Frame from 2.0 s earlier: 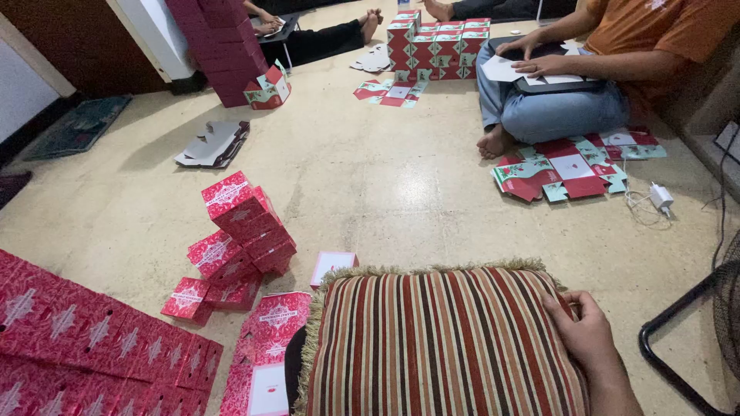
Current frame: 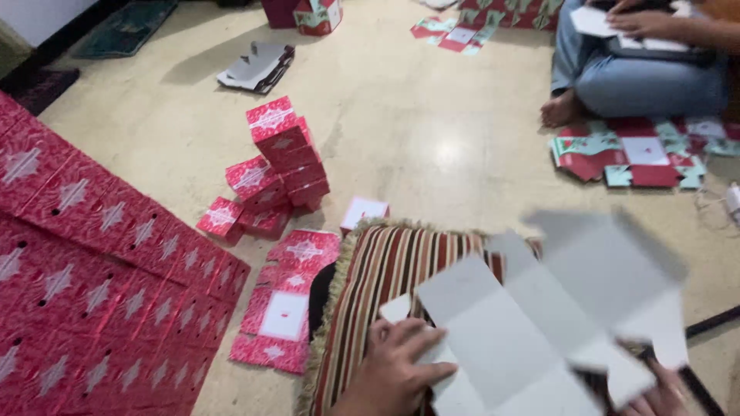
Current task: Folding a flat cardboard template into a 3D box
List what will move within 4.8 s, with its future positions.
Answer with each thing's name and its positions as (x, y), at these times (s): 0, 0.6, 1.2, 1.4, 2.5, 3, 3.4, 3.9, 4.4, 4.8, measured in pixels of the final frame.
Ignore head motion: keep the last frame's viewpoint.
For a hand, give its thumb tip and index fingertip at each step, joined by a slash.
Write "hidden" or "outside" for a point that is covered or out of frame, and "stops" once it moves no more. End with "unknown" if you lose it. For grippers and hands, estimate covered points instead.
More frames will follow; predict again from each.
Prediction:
pink patterned cardboard box template: (543, 324) (543, 334) (552, 340) (550, 333) (547, 337) (549, 335) (553, 329) (559, 332) (562, 333) (544, 335)
left hand: (430, 384)/(453, 369) (430, 324)/(410, 277) (461, 303)/(457, 267) (447, 277)/(431, 280) (447, 299)/(428, 309) (448, 304)/(432, 318) (446, 318)/(427, 330) (451, 332)/(425, 344) (455, 348)/(428, 348) (420, 338)/(401, 345)
right hand: (651, 358)/(649, 386) (464, 387)/(489, 322) (458, 365)/(470, 308) (457, 364)/(472, 306) (453, 366)/(462, 313) (454, 359)/(465, 308) (449, 354)/(465, 301) (454, 353)/(472, 303) (458, 352)/(485, 302) (492, 378)/(513, 315)

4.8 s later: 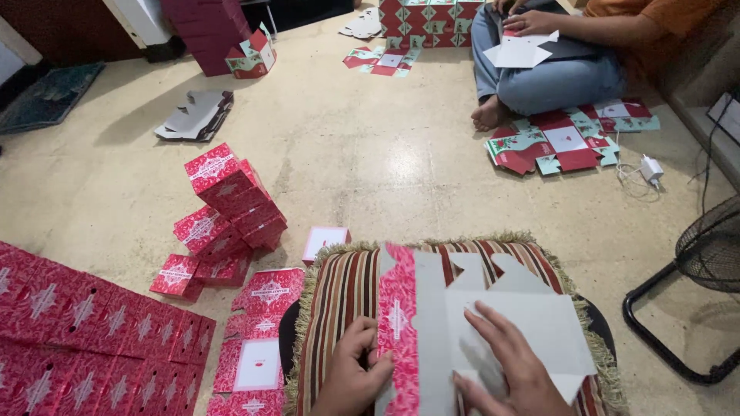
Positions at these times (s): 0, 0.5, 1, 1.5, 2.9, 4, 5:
pink patterned cardboard box template: (476, 329) (492, 329) (479, 327) (463, 333) (453, 332) (460, 323) (461, 317)
left hand: (389, 355)/(370, 366) (476, 410)/(461, 368) (445, 340)/(421, 339) (433, 326)/(430, 323) (411, 287)/(402, 308) (424, 328)/(405, 334) (423, 338)/(395, 345)
right hand: (460, 379)/(467, 313) (480, 347)/(470, 301) (502, 338)/(493, 309) (474, 349)/(506, 269) (451, 357)/(443, 307) (457, 342)/(457, 297) (459, 333)/(472, 286)

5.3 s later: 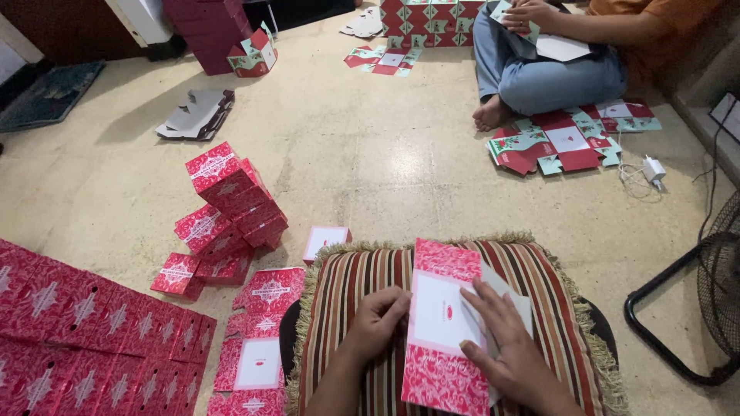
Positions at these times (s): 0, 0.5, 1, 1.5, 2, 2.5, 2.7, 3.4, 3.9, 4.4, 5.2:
pink patterned cardboard box template: (454, 321) (459, 326) (499, 330) (467, 340) (462, 341) (452, 337) (454, 335) (454, 326) stops
left hand: (409, 299)/(413, 314) (424, 323)/(421, 316) (477, 367)/(489, 334) (425, 288)/(410, 302) (428, 302)/(400, 308) (411, 286)/(395, 304) (412, 284)/(401, 302) (416, 302)/(403, 315) (417, 302)/(400, 321) (422, 311)/(401, 328) (419, 314)/(396, 328)
right hand: (463, 343)/(464, 289) (500, 329)/(479, 289) (506, 326)/(514, 296) (471, 366)/(465, 313) (464, 364)/(451, 320) (438, 361)/(427, 308) (441, 361)/(431, 308) (444, 355)/(446, 297) (449, 350)/(453, 296) (469, 317)/(475, 293) (468, 315)/(478, 291)

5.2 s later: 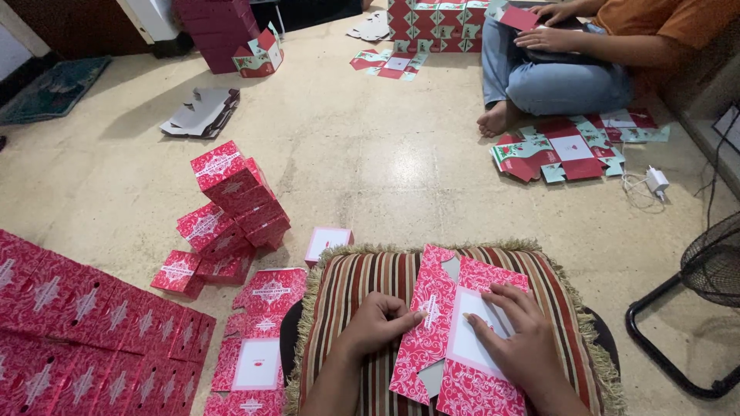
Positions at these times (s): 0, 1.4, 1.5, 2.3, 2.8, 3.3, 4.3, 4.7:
pink patterned cardboard box template: (460, 329) (463, 326) (462, 326) (450, 326) (441, 324) (441, 332) (438, 316) (453, 303)
left hand: (423, 318)/(400, 332) (426, 332)/(399, 340) (426, 330)/(401, 341) (403, 311)/(404, 285) (404, 310)/(411, 283) (392, 301)/(419, 297) (416, 308)/(431, 279) (411, 291)/(421, 282)
right hand: (471, 321)/(482, 297) (477, 314)/(498, 284) (478, 313)/(499, 282) (517, 324)/(536, 282) (489, 325)/(495, 272) (484, 331)/(477, 304) (550, 376)/(487, 297) (500, 346)/(496, 326)

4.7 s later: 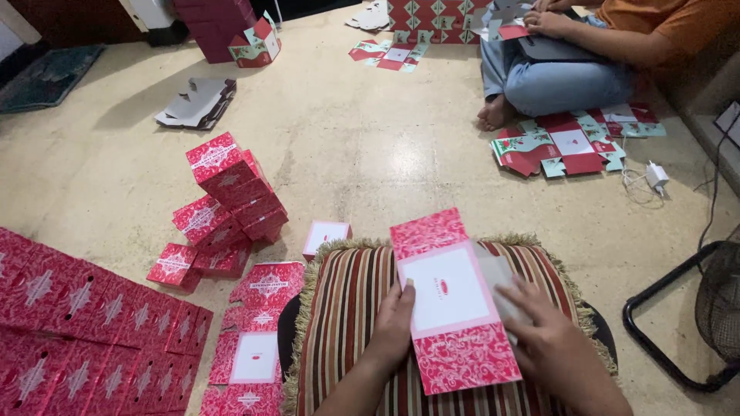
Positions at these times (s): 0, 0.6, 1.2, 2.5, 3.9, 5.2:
pink patterned cardboard box template: (453, 300) (480, 298) (479, 308) (489, 302) (496, 289) (474, 314)
left hand: (411, 288)/(421, 278) (429, 297)/(419, 261) (358, 292)/(361, 267) (341, 290)/(393, 287) (428, 310)/(417, 294) (359, 276)/(368, 253)
right hand: (500, 343)/(496, 323) (515, 338)/(506, 286) outside/(413, 337) (459, 359)/(447, 337) (483, 317)/(477, 317) (469, 384)/(468, 356)

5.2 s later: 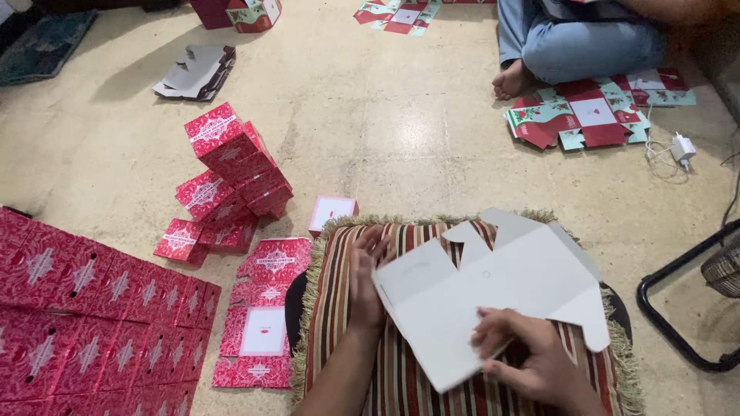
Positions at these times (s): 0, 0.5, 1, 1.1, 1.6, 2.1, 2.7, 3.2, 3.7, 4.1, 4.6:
pink patterned cardboard box template: (486, 295) (490, 322) (483, 287) (482, 285) (474, 273) (458, 270) (416, 286) (415, 277) stops
left hand: (365, 255)/(374, 229) (438, 308)/(447, 302) (435, 280)/(428, 270) (439, 284)/(427, 272) (468, 367)/(476, 300) (479, 343)/(493, 316) (470, 306)/(465, 300) (457, 293)/(455, 283) (459, 288)/(446, 261) (457, 284)/(444, 256) (458, 288)/(449, 269)
right hand: (479, 366)/(478, 337) (536, 319)/(531, 307) (544, 365)/(548, 337) (527, 374)/(534, 336) (522, 357)/(542, 343) (551, 364)/(540, 330) (525, 374)/(513, 329) (496, 307)/(509, 288) (486, 307)/(479, 286) (495, 309)/(504, 295) (490, 312)/(510, 297)

